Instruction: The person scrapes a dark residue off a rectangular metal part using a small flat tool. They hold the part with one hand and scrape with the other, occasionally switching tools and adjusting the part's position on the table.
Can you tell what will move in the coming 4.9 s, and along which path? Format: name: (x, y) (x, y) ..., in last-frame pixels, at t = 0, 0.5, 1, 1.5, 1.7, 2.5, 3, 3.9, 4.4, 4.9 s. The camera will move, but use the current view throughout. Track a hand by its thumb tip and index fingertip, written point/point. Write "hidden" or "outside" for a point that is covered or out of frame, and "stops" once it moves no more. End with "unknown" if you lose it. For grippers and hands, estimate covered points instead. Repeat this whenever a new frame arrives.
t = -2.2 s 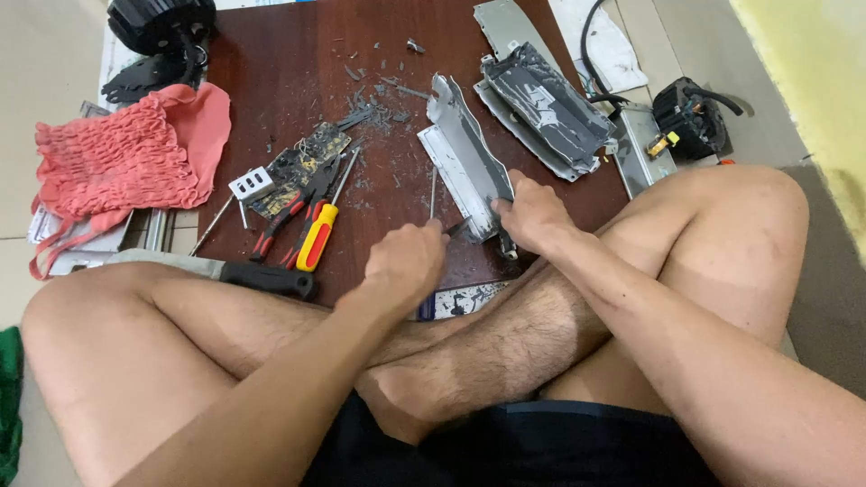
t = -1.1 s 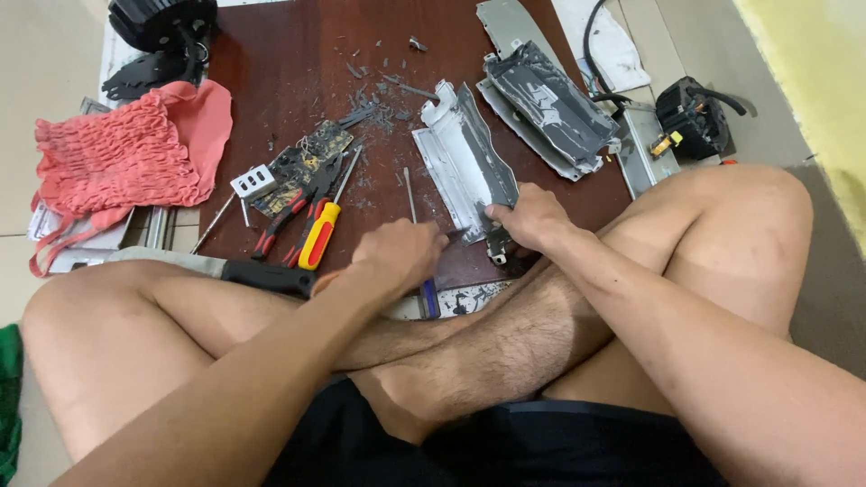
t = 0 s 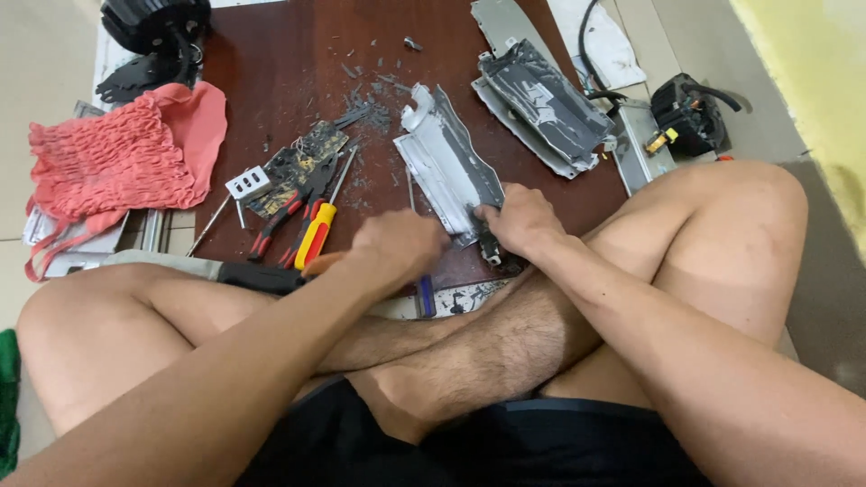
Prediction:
bent rectangular metal part with dark residue: (452, 168) (455, 170) (450, 167) (449, 168) (445, 167) (442, 164) (442, 164) (441, 166) (459, 162) (476, 158)
wooden-handled knife: (371, 252) (367, 245) (374, 258) (362, 240) (358, 233) (360, 243) (361, 245) (350, 253) (362, 277) (361, 267)
left hand: (433, 248)/(420, 259) (421, 241)/(409, 246) (426, 248)/(416, 257) (424, 235)/(427, 230) (426, 229)/(425, 229) (439, 240)/(433, 243) (437, 242)/(432, 245) (432, 246)/(424, 249) (419, 251)/(418, 259) (418, 241)/(424, 245)
right hand: (479, 212)/(497, 197) (485, 214)/(497, 202) (481, 213)/(495, 202) (477, 212)/(490, 203) (471, 216)/(481, 205) (475, 213)/(485, 204) (473, 210)/(485, 203) (473, 211)/(485, 200) (478, 205)/(496, 196) (487, 203)/(503, 206)

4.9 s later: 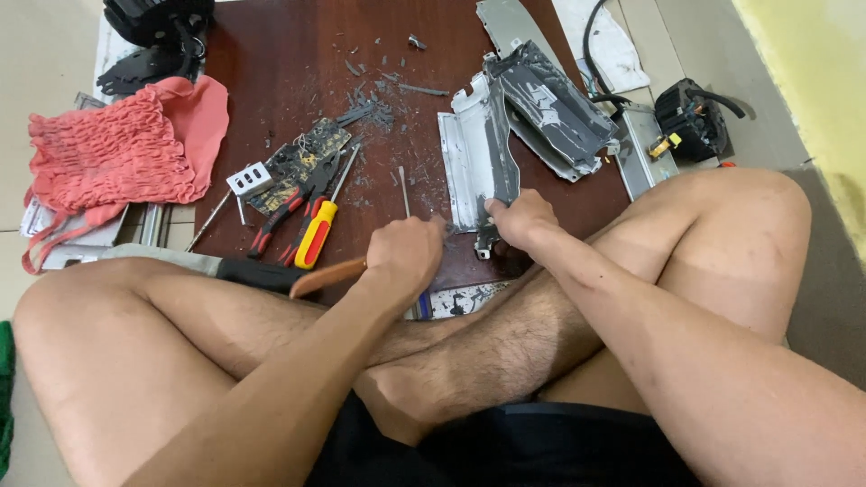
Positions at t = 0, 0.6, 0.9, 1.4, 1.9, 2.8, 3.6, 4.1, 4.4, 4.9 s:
wooden-handled knife: (363, 265) (359, 264) (352, 281) hidden hidden hidden (362, 301) (352, 278) (344, 267) (335, 255)
left hand: (420, 241)/(426, 245) (430, 245)/(428, 247) (412, 225)/(416, 234) (421, 247)/(420, 252) (422, 247)/(421, 251) (420, 245)/(421, 252) (422, 245)/(421, 246) (408, 242)/(413, 241) stops
right hand: (489, 205)/(505, 208) (491, 207)/(506, 214) (481, 209)/(499, 212) (479, 207)/(493, 210) (474, 206)/(489, 209) (476, 207)/(491, 211) (474, 208)/(486, 212) (475, 207)/(486, 215) (475, 209)/(488, 220) (480, 212)/(494, 219)

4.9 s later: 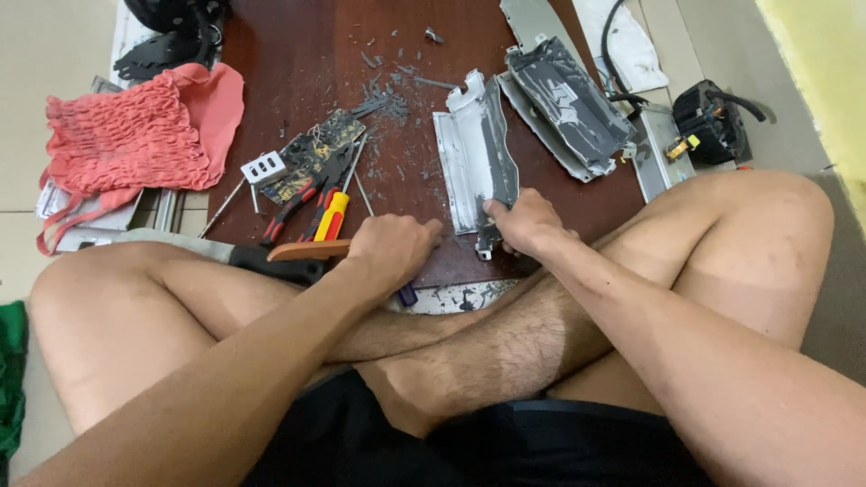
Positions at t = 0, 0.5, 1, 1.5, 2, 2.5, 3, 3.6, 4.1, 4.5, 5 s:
bent rectangular metal part with dark residue: (476, 158) (476, 157) (472, 159) (463, 157) (457, 153) (454, 152) (452, 154) (454, 152) stops
wooden-handled knife: (346, 248) (351, 254) (345, 227) (345, 234) (351, 231) (351, 237) (362, 236) (363, 236) (363, 233) (365, 260) (360, 267)
left hand: (421, 239)/(421, 242) (434, 235)/(423, 238) (412, 217)/(417, 222) (407, 216)/(410, 220) (411, 215)/(411, 224) (410, 218)/(408, 227) (418, 217)/(416, 224) (419, 212)/(416, 218) (419, 213)/(416, 219) (423, 230)/(427, 235) (438, 238)/(432, 244)
right hand: (492, 208)/(506, 216) (492, 207)/(505, 214) (489, 207)/(501, 214) (477, 204)/(490, 207) (473, 205)/(485, 211) (474, 203)/(487, 208) (472, 205)/(482, 209) (471, 208)/(480, 211) (470, 210)/(482, 214) (473, 207)/(486, 208) (474, 206)/(489, 204)

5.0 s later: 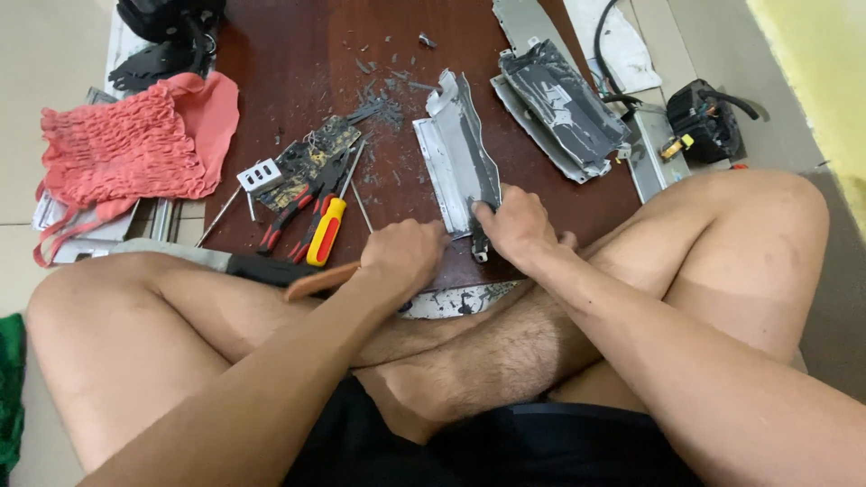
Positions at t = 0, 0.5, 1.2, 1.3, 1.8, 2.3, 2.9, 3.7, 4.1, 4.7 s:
bent rectangular metal part with dark residue: (459, 158) (459, 157) (456, 157) (457, 157) (447, 157) (450, 160) (455, 167) (448, 168) (444, 171) (441, 168)
wooden-handled knife: (359, 271) (364, 252) (355, 259) (355, 250) (369, 269) (354, 276) (351, 248) (353, 258) (363, 265) (349, 249)

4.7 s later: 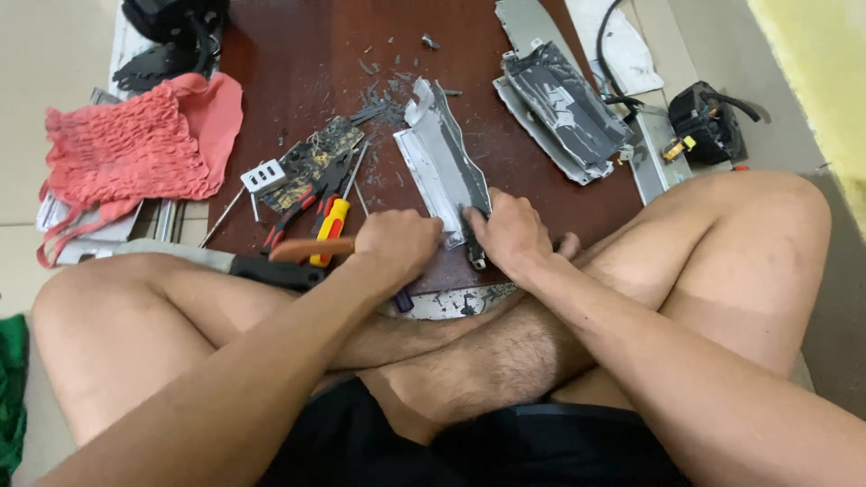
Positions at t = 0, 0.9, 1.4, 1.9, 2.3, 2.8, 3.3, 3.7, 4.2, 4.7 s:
wooden-handled knife: (350, 246) (359, 249) (355, 247) (351, 241) (350, 236) (345, 225) (348, 267) (346, 279) (351, 262) (293, 235)
left hand: (427, 234)/(424, 240) (430, 242)/(431, 245) (429, 247)/(428, 250) (417, 234)/(417, 240) (418, 241)/(417, 247) (421, 234)/(412, 236) (423, 257)/(417, 260) (433, 256)/(416, 260) (441, 253)/(427, 257) (354, 196)/(356, 195)

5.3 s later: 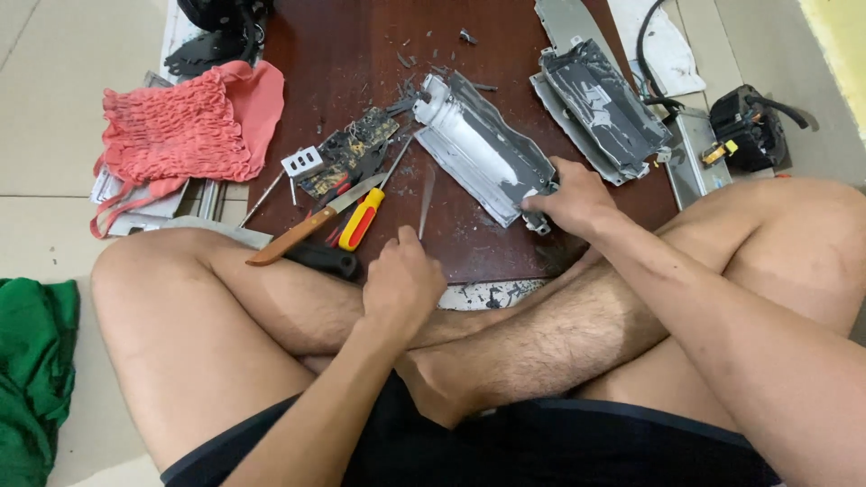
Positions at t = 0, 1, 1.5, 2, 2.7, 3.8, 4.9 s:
bent rectangular metal part with dark residue: (484, 153) (470, 159) (473, 168) (484, 172) (470, 163) stops
flathead screwdriver with dark blue handle: (419, 243) (456, 259) (448, 240) (457, 255) (454, 239) (448, 237) (439, 245)
left hand: (424, 266)/(409, 248) (453, 262)/(464, 264) (445, 254)/(446, 246) (441, 283)/(457, 273) (447, 255)/(456, 247) (437, 252)/(448, 243) (449, 261)/(471, 254)
right hand: (521, 208)/(543, 173) (517, 206)/(522, 180) (516, 214)/(520, 188) (528, 214)/(533, 189) (517, 208)/(523, 180) stops

